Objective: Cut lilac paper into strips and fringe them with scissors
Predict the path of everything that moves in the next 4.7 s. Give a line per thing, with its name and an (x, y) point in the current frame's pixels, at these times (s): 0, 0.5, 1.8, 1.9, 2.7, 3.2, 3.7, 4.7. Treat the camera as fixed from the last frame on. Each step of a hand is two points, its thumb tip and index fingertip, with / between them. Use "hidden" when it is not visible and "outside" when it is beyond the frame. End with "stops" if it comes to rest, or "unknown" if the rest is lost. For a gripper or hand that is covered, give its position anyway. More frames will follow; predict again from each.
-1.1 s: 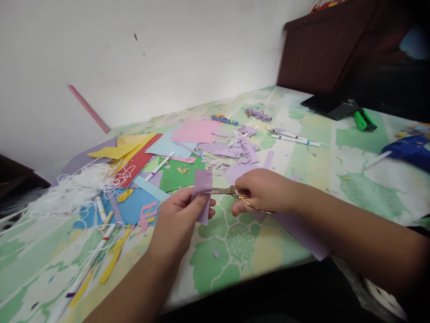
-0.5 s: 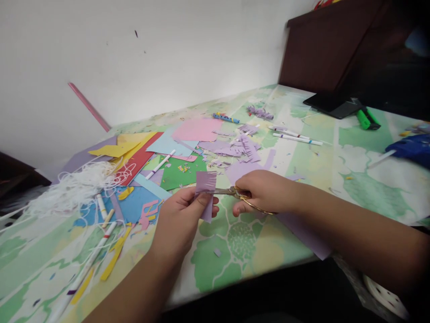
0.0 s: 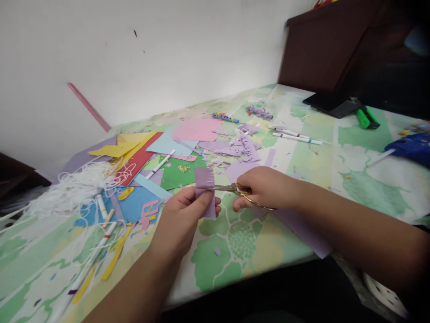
right hand: (231, 210)/(250, 198) (233, 210)/(250, 197) (233, 212)/(250, 201) (232, 210)/(249, 200) (234, 220)/(250, 202) (233, 213)/(250, 200) (232, 215)/(249, 202) (233, 209)/(250, 201)

